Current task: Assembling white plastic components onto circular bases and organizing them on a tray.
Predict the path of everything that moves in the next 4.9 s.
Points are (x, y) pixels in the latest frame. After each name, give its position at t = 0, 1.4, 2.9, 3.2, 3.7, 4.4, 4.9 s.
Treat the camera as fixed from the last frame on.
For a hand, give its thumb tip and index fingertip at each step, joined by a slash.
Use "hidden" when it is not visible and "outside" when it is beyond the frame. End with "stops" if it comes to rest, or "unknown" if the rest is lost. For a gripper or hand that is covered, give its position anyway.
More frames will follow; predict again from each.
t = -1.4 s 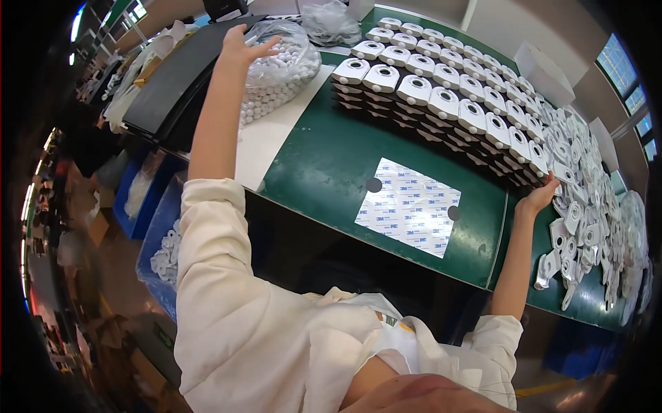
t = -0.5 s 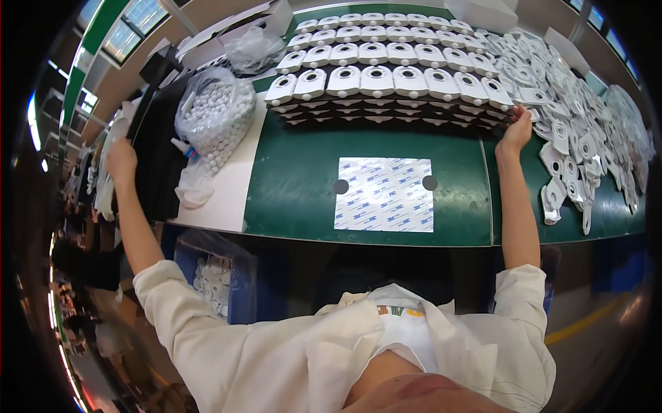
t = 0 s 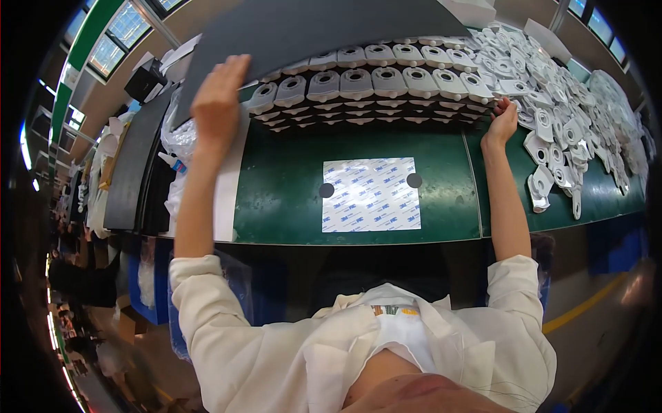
black divider sheet: (321, 29) (367, 56) (359, 62) (354, 61) stops
white glue bottle with blue label: (177, 164) (177, 164) (177, 164) (177, 164) (166, 168) (379, 134) (411, 134)
white glue bottle cap: (164, 156) (164, 156) (164, 156) (164, 156) (213, 134) (349, 96) (322, 104)
left hand: (226, 81)/(239, 56) (228, 101)/(246, 85) (231, 102)/(250, 86) (230, 101)/(239, 87) (162, 147)/(153, 154) (350, 104)/(362, 97) (327, 105)/(335, 102)
right hand: (513, 103)/(502, 96) (508, 96)/(499, 81) (506, 92)/(494, 78) (508, 92)/(495, 78) (526, 101)/(519, 90) (403, 121)/(374, 136) (402, 145)/(405, 122)

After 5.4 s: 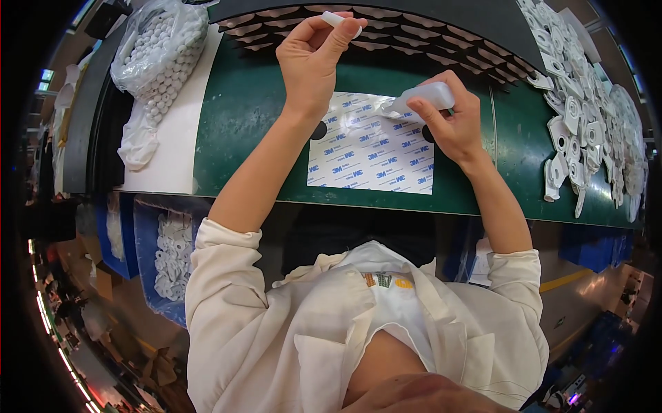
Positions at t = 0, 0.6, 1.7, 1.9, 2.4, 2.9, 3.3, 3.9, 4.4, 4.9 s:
white glue bottle with blue label: (426, 98) (423, 99) (430, 72) (423, 79) (385, 46) (115, 102) (127, 100) stops
white glue bottle cap: (340, 23) (352, 27) (371, 43) (381, 49) (344, 8) (98, 102) (117, 95) stops
handful of small white plastic balls: hidden hidden hidden hidden hidden hidden hidden hidden (165, 25) (122, 48)
left hand: (355, 27)/(352, 21) (370, 35)/(365, 29) (367, 38)/(372, 37) (385, 52)/(391, 49) (349, 29)/(350, 14) (104, 94)/(101, 102) (128, 95)/(118, 97) (177, 31)/(179, 11) (173, 22)/(171, 20) (121, 45)/(122, 38)
right hand: (408, 103)/(423, 92) (404, 104)/(422, 95) (431, 76)/(431, 64) (422, 85)/(428, 70) (464, 58)/(427, 59) (475, 55)/(459, 55) (475, 57)/(460, 54) (475, 56)/(462, 56) (471, 57)/(459, 58) (500, 98)/(506, 86)

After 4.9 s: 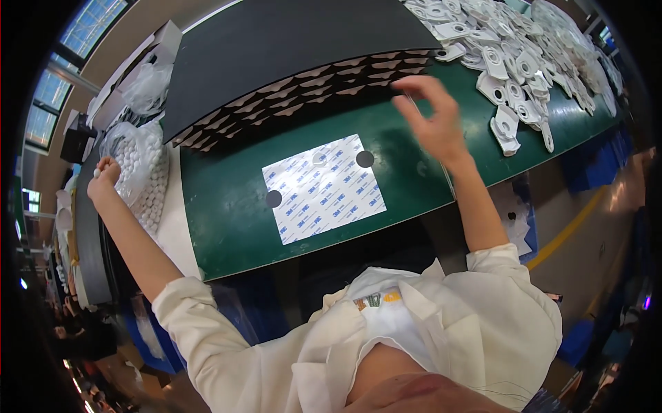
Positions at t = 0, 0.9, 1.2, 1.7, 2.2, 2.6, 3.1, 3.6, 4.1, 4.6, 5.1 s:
handful of small white plastic balls: (102, 170) (272, 125) (275, 134) (282, 143) (281, 144) (281, 142) (282, 142) (291, 133) (299, 136) (284, 131) (280, 135)
white plastic plate with round hole: hidden hidden hidden (489, 108) (378, 124) (329, 140) (327, 147) (351, 107) (348, 107) (315, 92) (189, 75)
left hand: (101, 167)/(99, 162) (269, 103)/(281, 100) (268, 108)/(287, 109) (289, 119)/(296, 104) (288, 112)/(292, 107) (287, 112)/(292, 105) (288, 112)/(294, 103) (307, 121)/(308, 112) (323, 132)/(320, 127) (312, 122)/(301, 134) (256, 103)/(287, 111)
right hand: (408, 98)/(408, 83) (492, 51)/(504, 49) (499, 71)/(510, 66) (486, 110)/(492, 105) (382, 136)/(384, 120) (344, 140)/(338, 136) (341, 147)/(337, 140) (358, 112)/(345, 105) (358, 112)/(346, 104) (329, 97)/(320, 88) (192, 61)/(199, 62)

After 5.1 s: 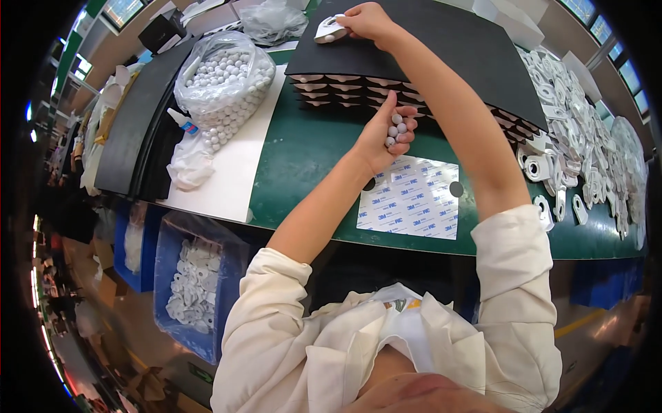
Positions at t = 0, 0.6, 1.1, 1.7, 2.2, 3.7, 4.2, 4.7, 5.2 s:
handful of small white plastic balls: (396, 130) (393, 129) (402, 133) (400, 138) (400, 140) (415, 141) (394, 125) (385, 120) (379, 108)
white plastic plate with round hole: (536, 167) (536, 167) (534, 169) (489, 177) (433, 159) (470, 143) (384, 39) (355, 26) (367, 26)
left hand: (390, 91)/(412, 113) (393, 107)/(412, 107) (412, 106)/(418, 119) (419, 116)/(422, 110) (421, 115)/(426, 113) (448, 164)/(443, 145) (410, 102)/(414, 111) (395, 91)/(401, 98) (379, 77)/(391, 77)
right hand: (340, 19)/(343, 24) (423, 62)/(418, 49) (548, 181)/(538, 157) (488, 185)/(492, 167) (442, 167)/(439, 156) (468, 153)/(460, 143) (398, 31)/(395, 31) (374, 14)/(380, 21) (538, 115)/(539, 74)

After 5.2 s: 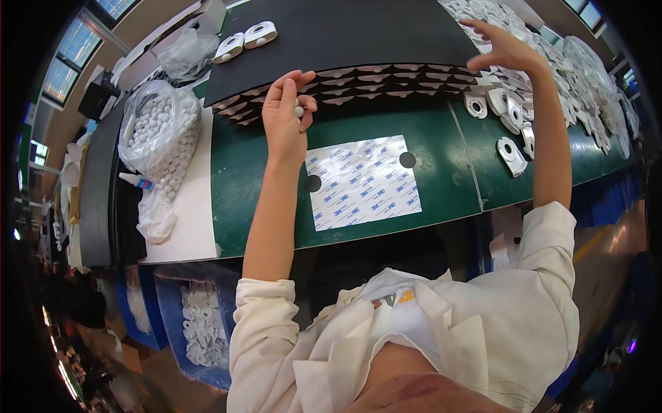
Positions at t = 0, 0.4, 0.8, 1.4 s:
handful of small white plastic balls: (298, 109) (296, 112) (322, 129) (328, 136)
white plastic plate with round hole: (476, 105) (476, 105) (476, 105) (460, 143)
left hand: (287, 80)/(300, 75) (285, 82)/(297, 76) (328, 96)/(337, 94) (344, 113)/(350, 95)
right hand: (470, 56)/(458, 15) (477, 77)/(462, 34) (488, 101)/(487, 81) (473, 140)/(460, 127)

